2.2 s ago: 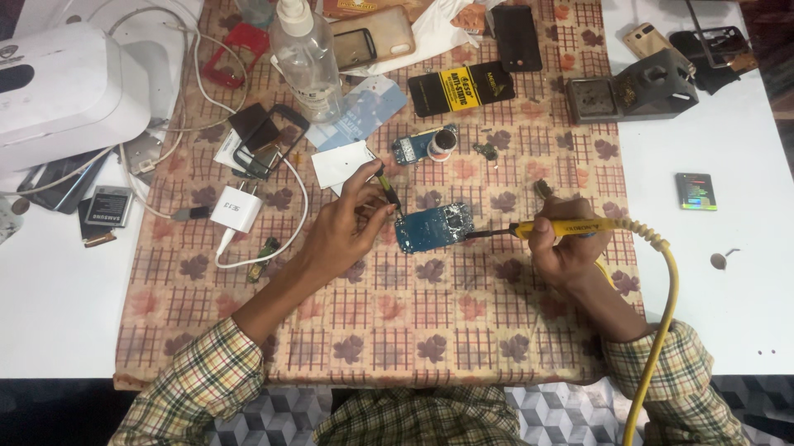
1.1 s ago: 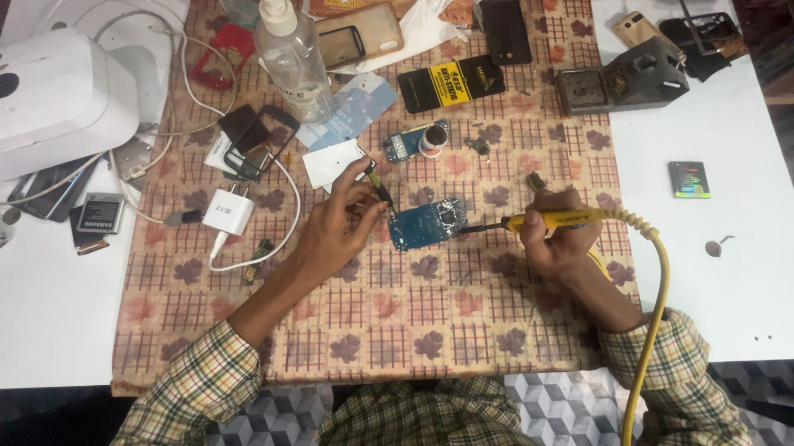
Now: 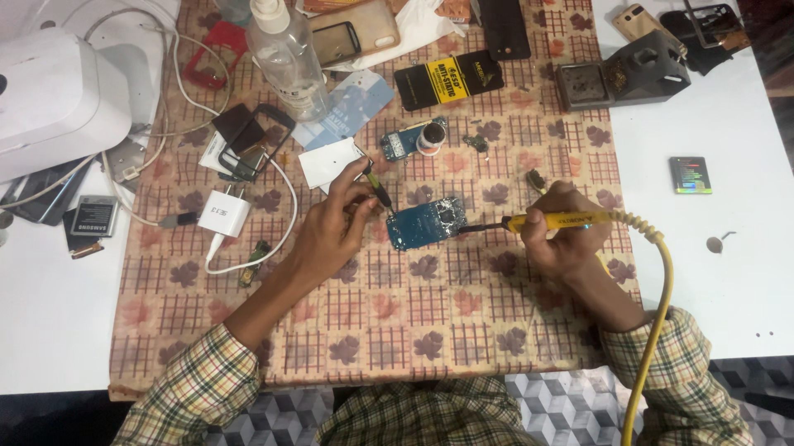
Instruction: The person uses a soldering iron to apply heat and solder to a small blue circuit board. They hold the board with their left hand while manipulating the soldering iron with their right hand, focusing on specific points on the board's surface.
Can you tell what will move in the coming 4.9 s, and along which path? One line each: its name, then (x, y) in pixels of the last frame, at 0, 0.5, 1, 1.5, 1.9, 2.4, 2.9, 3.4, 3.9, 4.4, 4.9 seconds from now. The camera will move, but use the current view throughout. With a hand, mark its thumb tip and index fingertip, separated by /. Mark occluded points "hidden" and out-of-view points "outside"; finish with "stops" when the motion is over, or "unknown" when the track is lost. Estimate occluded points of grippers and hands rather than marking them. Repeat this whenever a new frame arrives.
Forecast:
yellow soldering iron: (550, 221) (548, 216) (542, 212) (542, 217) (543, 223) (533, 209) (527, 202) (544, 183) (524, 161) (514, 169) (550, 158)
small black and green screwdriver: (378, 190) (377, 188) (378, 190) (377, 191) (379, 190) (379, 190) (390, 199) stops
left hand: (369, 205)/(359, 159) (369, 204)/(359, 158) (367, 204)/(357, 157) (369, 205)/(359, 160) (372, 205)/(362, 160) (372, 206)/(362, 161) (393, 230)/(389, 186) stops
right hand: (532, 206)/(540, 211) (523, 201)/(533, 199) (510, 224)/(525, 198) (535, 231)/(523, 215) (536, 243)/(521, 216) (518, 226)/(509, 211) (514, 222)/(510, 202) (534, 197)/(532, 190) (507, 168)/(516, 151) (491, 171)/(502, 158) (537, 171)/(551, 148)

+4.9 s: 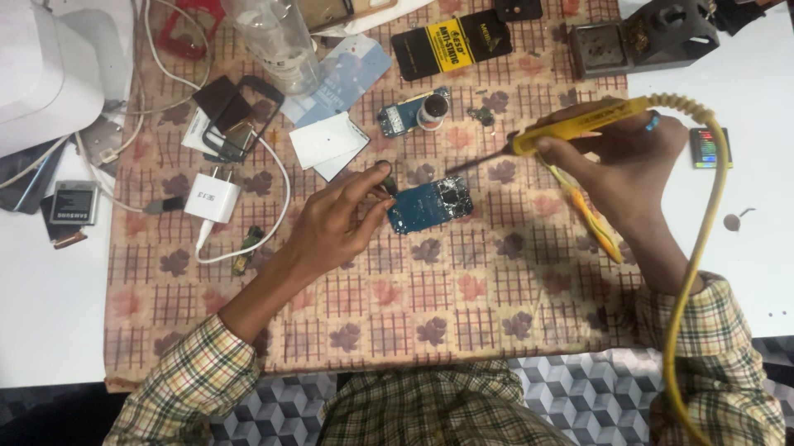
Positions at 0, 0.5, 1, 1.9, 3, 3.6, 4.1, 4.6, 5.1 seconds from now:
yellow soldering iron: (561, 129) (557, 143) (555, 160) (549, 176) (554, 170) stops
left hand: (389, 208)/(382, 167) (390, 209)/(383, 168) (389, 208)/(381, 168) (386, 206)/(378, 164) (383, 203)/(371, 155) (383, 203)/(371, 157) (382, 205)/(370, 156) (379, 203)/(366, 152) (382, 204)/(365, 152)
right hand: (547, 144)/(562, 118) (545, 161)/(545, 144) (544, 175)/(542, 159) (534, 198)/(533, 175) (536, 195)/(537, 178) (538, 194)/(538, 174) stops

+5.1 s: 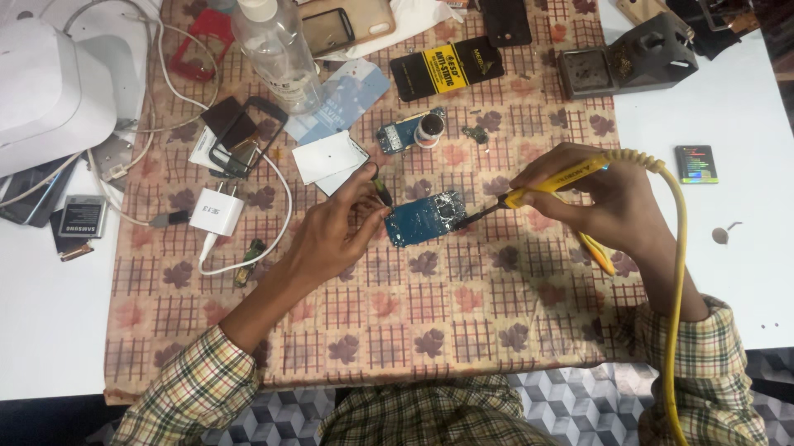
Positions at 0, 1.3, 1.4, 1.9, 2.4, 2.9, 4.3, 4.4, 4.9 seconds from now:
small black and green screwdriver: (381, 191) (365, 180) (362, 177) (495, 297) (516, 311) (539, 326) (362, 204) stops
left hand: (383, 215)/(367, 165) (373, 196)/(344, 146) (368, 188)/(339, 142) (503, 314)/(520, 296) (563, 426)/(601, 421) (496, 322)/(523, 321) (340, 208)/(363, 203) (342, 209)/(364, 204) (369, 200)/(378, 198)

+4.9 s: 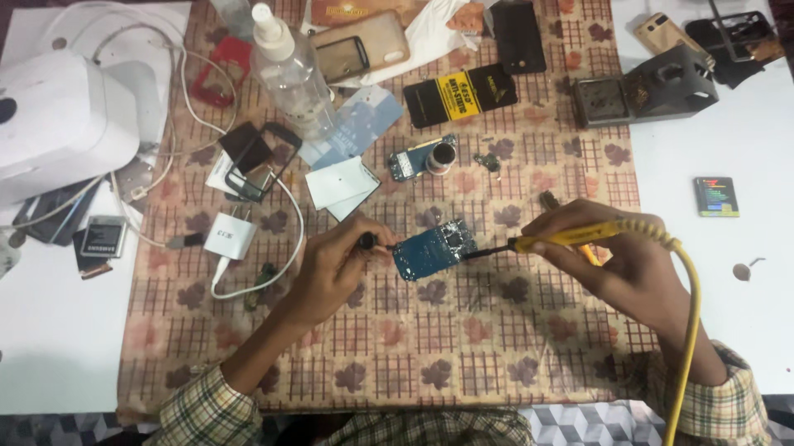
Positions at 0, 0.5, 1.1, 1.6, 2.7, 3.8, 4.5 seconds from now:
yellow soldering iron: (558, 238) (558, 236) (558, 232) (554, 238) (565, 199) (568, 202) (567, 189)
small black and green screwdriver: (375, 244) (376, 241) (364, 225) (380, 231) stops
left hand: (379, 239)/(387, 237) (376, 245)/(387, 241) (361, 228)/(352, 196) (379, 241)/(365, 222) (380, 245)/(371, 221) stops
right hand: (542, 254)/(536, 238) (543, 253)/(536, 232) (540, 247)/(538, 228) (538, 251)/(534, 232) (541, 197)/(556, 180) (542, 193)/(552, 187) (549, 187)/(556, 183)

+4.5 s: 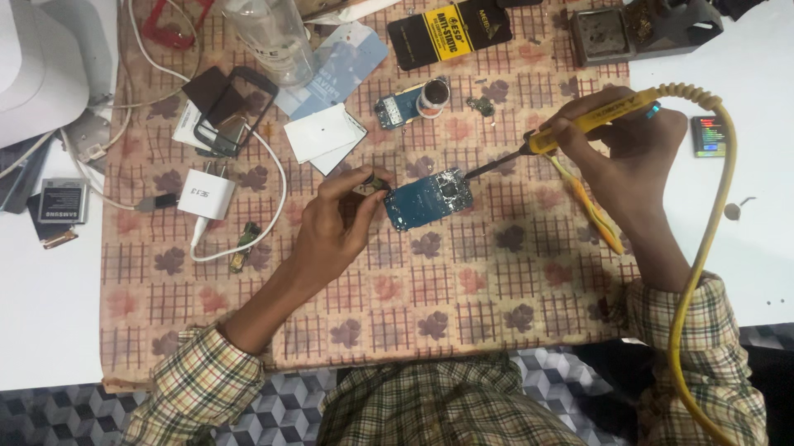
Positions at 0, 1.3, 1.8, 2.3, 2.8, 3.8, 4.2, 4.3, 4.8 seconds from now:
yellow soldering iron: (576, 125) (554, 146) (554, 155) (548, 153) (550, 153) (563, 148) (557, 151) (562, 144) (559, 152)
small black and green screwdriver: (376, 183) hidden hidden (530, 390) (530, 384) (534, 386) (536, 387) (500, 346) (319, 139)
left hand: (380, 197)/(364, 167) (446, 309)/(452, 312) (543, 442)/(571, 417) (525, 412)/(541, 376) (526, 406)/(541, 363) unknown
right hand: (556, 124)/(563, 119) (526, 151)/(535, 137) (527, 158)/(535, 142) (521, 155)/(532, 139) (524, 157)/(534, 140) (537, 156)/(543, 140) (533, 153)/(541, 137) (534, 153)/(541, 137) (529, 159)/(536, 144)

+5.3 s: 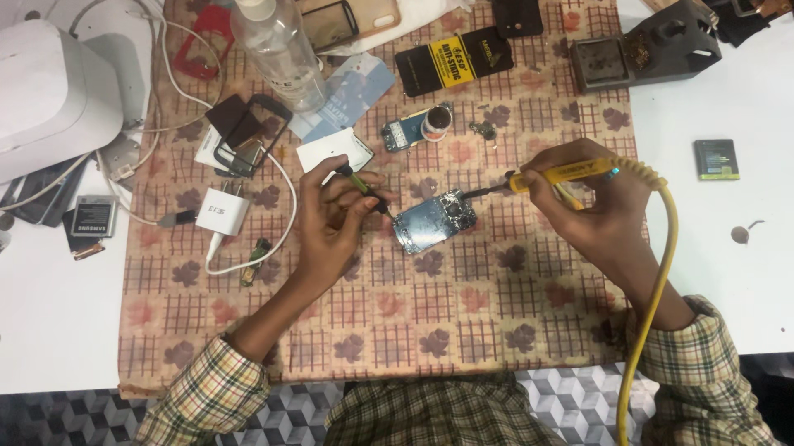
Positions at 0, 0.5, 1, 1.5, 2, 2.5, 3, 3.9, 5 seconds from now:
small black and green screwdriver: (365, 188) (365, 192) (367, 194) (384, 194) (400, 206) (394, 209) (392, 207) (391, 205) (392, 199)
left hand: (369, 198)/(346, 156) (366, 201)/(345, 166) (368, 204)/(349, 174) (386, 208)/(377, 175) (391, 218)/(408, 209) (393, 218)/(394, 195) (393, 218)/(389, 191) (396, 218)/(388, 188) (395, 213)/(388, 182)

